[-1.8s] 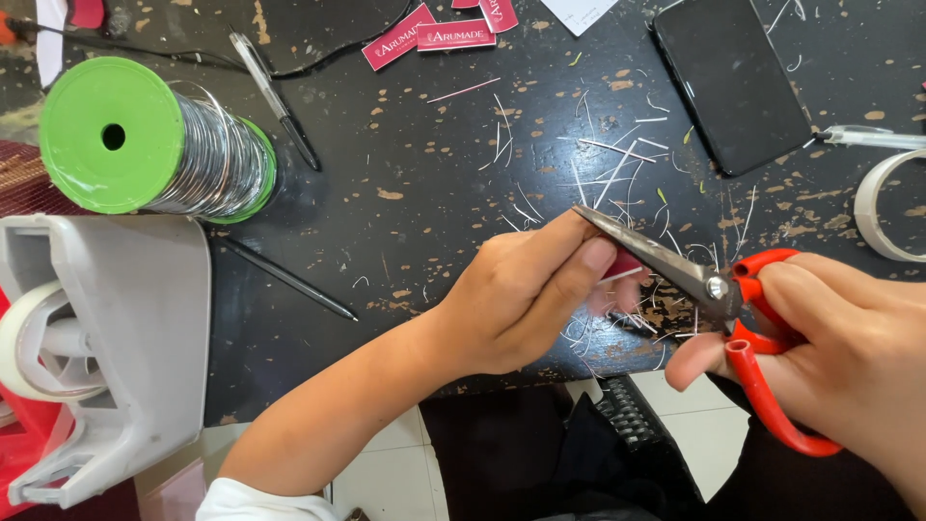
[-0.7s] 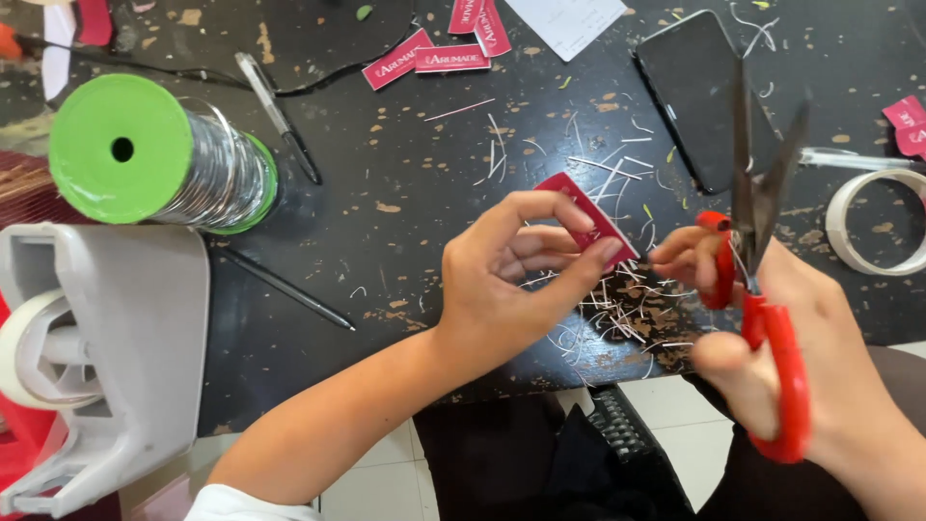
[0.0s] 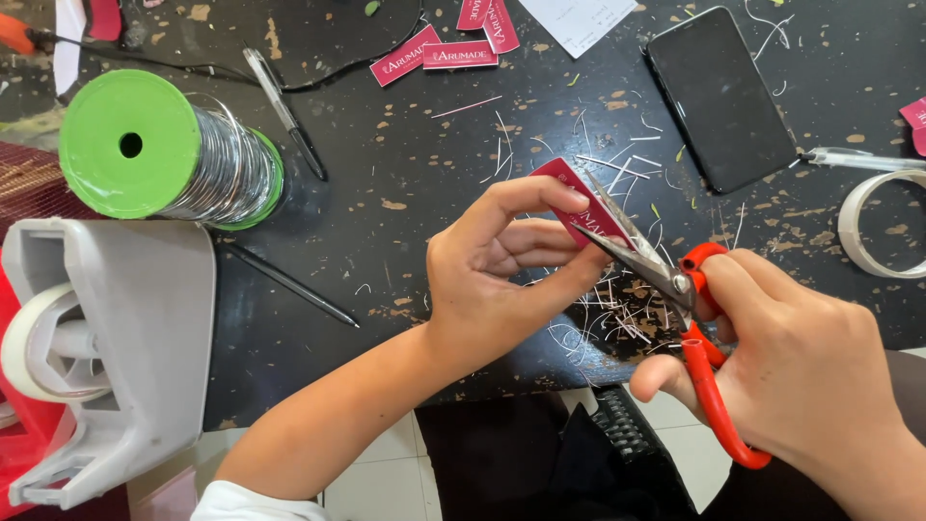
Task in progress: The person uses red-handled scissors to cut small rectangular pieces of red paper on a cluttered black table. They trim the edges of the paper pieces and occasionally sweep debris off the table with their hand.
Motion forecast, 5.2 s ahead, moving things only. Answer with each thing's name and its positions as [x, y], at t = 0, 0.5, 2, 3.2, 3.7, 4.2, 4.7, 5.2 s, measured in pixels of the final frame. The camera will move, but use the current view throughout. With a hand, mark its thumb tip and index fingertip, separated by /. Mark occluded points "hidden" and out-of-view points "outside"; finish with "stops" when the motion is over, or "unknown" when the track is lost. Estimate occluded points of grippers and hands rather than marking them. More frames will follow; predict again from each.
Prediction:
red-handled scissors: [683, 289] [687, 293] [701, 309] [704, 294] [698, 303] [700, 302] [716, 261] [668, 351]
red paper label: [582, 205] [578, 201] [593, 208] [592, 206] [620, 242] [619, 239] [602, 227] [614, 171]
left hand: [609, 254]/[576, 208] [607, 254]/[572, 211] [599, 225]/[579, 192] [598, 227]/[580, 187] [621, 263]/[608, 226] [619, 259]/[606, 225] [608, 248]/[588, 183] [600, 174]/[590, 163]
right hand: [620, 378]/[715, 313] [623, 363]/[737, 332] [700, 370]/[731, 360] [666, 341]/[727, 361] [683, 343]/[727, 356] [669, 333]/[738, 358] [686, 285]/[763, 338] [650, 350]/[697, 371]

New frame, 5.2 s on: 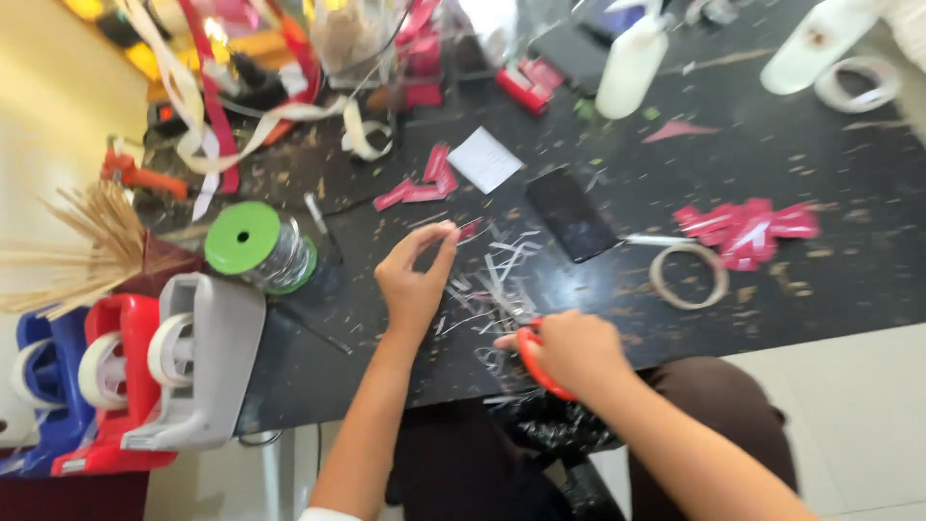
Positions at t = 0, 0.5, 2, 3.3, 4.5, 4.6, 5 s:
red-handled scissors: [530, 342] [532, 309] [592, 309] [692, 308] [675, 517] outside [569, 506]
red paper label: [394, 195] [394, 195] [456, 345] outside outside outside [540, 519]
left hand: [458, 233]/[451, 228] [755, 191]/[737, 183] [436, 312]/[477, 304] outside outside/[642, 509] outside/[619, 511] [552, 498]/[561, 493]
right hand: [513, 336]/[554, 358] [550, 336]/[572, 337] [560, 311]/[601, 334] [669, 321]/[709, 304] [679, 520]/outside outside [584, 379]/[631, 400]

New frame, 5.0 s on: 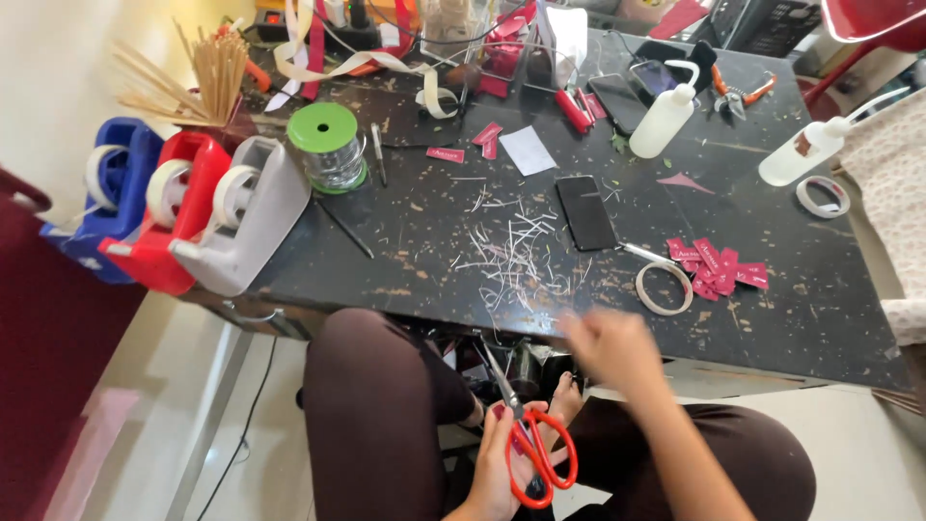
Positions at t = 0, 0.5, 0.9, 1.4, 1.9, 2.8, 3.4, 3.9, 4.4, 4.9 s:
red-handled scissors: [521, 421] [522, 415] [521, 420] [528, 419] [529, 411] [531, 422] [534, 419] [531, 420] [503, 419] [476, 413]
black smartphone: [586, 213] [582, 195] [694, 205] [700, 219] stops
pile of white paper trimmings: [514, 260] [514, 260] [514, 260] [514, 260] [507, 269] [517, 278] [517, 278] [508, 290] [507, 320] [509, 353]
left hand: [509, 411]/[517, 410] [513, 412]/[524, 411] [506, 413]/[524, 409] [520, 413]/[531, 412] [519, 402]/[533, 406] [521, 413]/[529, 417] [526, 410]/[537, 414] [526, 417]/[530, 416] [489, 405]/[500, 411] [460, 401]/[492, 405]
right hand: [565, 322]/[595, 351] [566, 219]/[611, 195] [667, 210]/[698, 217] [586, 179]/[612, 163] [524, 264]/[514, 227] [559, 205]/[569, 184] [522, 196]/[533, 170] [506, 278]/[491, 246] [526, 329]/[512, 301] [528, 352]/[520, 328]

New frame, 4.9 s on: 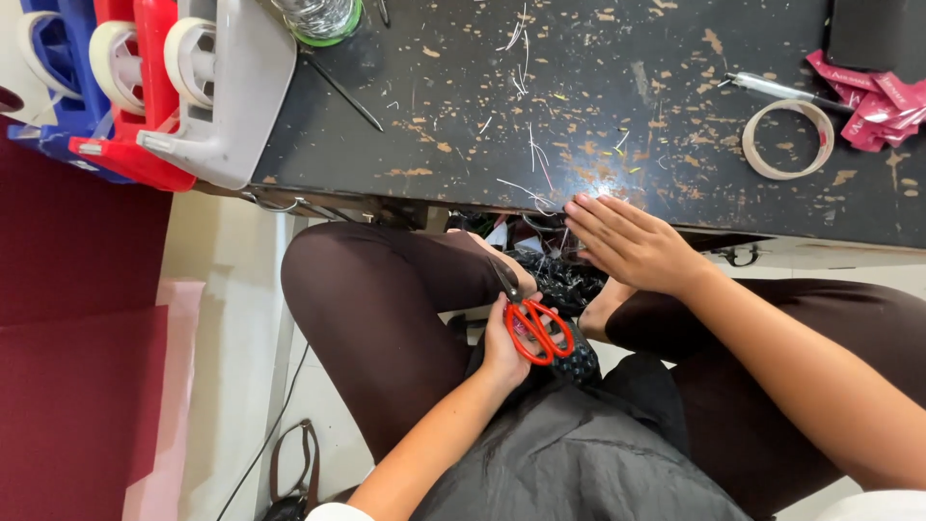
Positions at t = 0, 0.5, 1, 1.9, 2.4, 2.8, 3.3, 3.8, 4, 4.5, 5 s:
pile of white paper trimmings: [557, 239] [554, 278] stops
left hand: [500, 293]/[537, 294] [498, 295]/[527, 295] [496, 298]/[526, 296] [503, 298]/[538, 296] [499, 297]/[532, 296] [509, 297]/[519, 300] [507, 296]/[518, 299] [505, 293]/[535, 294] [508, 294]/[537, 297] [507, 296]/[516, 298] [512, 296]/[515, 303]
right hand: [574, 249]/[564, 221] [592, 258]/[585, 254] [604, 243]/[608, 187] [634, 270]/[605, 209] [613, 233]/[584, 175] [638, 206]/[628, 140] [638, 256]/[607, 205] [599, 241]/[572, 193] [604, 261]/[576, 223] [616, 211]/[590, 208] [506, 241]/[507, 151]

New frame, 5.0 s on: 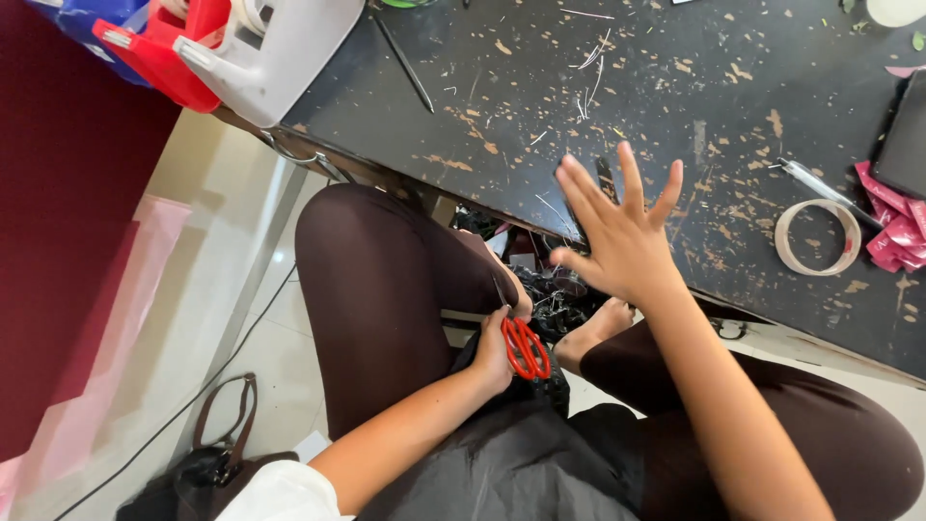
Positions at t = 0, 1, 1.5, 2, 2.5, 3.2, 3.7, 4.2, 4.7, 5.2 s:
red-handled scissors: [514, 323] [518, 323] [514, 328] [534, 337] [525, 331] stops
left hand: [505, 307]/[504, 315] [508, 308]/[512, 317] [503, 311]/[525, 322] [525, 320]/[527, 328] [515, 315]/[520, 323] [513, 313]/[519, 321] [513, 315]/[516, 322] [516, 315]/[520, 322] [512, 313]/[513, 322] [517, 317]/[523, 326]
right hand: [540, 261]/[562, 170] [622, 248]/[620, 199] outside [574, 192]/[554, 136] [616, 309]/[595, 259] [609, 258]/[593, 201] [580, 215]/[589, 142] [584, 267]/[590, 206] [581, 252]/[607, 236] [581, 261]/[634, 200]

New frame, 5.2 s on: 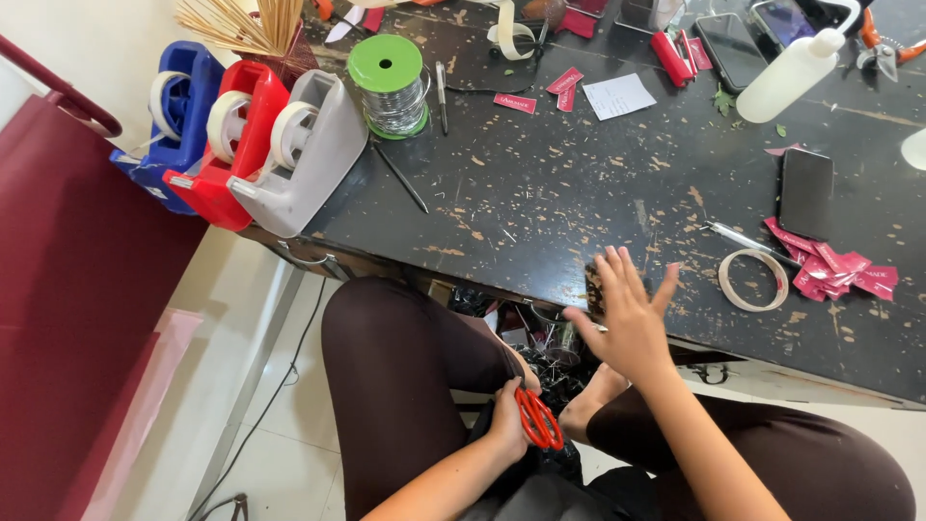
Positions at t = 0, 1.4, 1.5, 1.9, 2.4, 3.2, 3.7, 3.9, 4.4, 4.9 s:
red-handled scissors: [525, 394] [521, 379] [518, 375] [532, 377] [647, 388] [729, 296] [713, 316] [721, 318] [724, 325] [725, 327]
red paper label: hidden hidden hidden hidden hidden [694, 214] [682, 242] [681, 250] [686, 255] [718, 248]
left hand: [517, 379]/[524, 389] [509, 369]/[541, 379] [500, 366]/[535, 371] [512, 374]/[522, 360] [664, 401]/[661, 385] [716, 214]/[708, 229] [706, 249]/[708, 247] [705, 255]/[709, 252] [705, 263]/[712, 261] [715, 235]/[712, 264]
right hand: [565, 313]/[598, 259] [565, 381]/[577, 335] [583, 394]/[580, 389] [569, 382]/[564, 397] [603, 402]/[610, 384] [703, 315]/[736, 324] [702, 319]/[742, 337] [687, 353]/[753, 343] [700, 364]/[750, 346] [701, 370]/[753, 350]

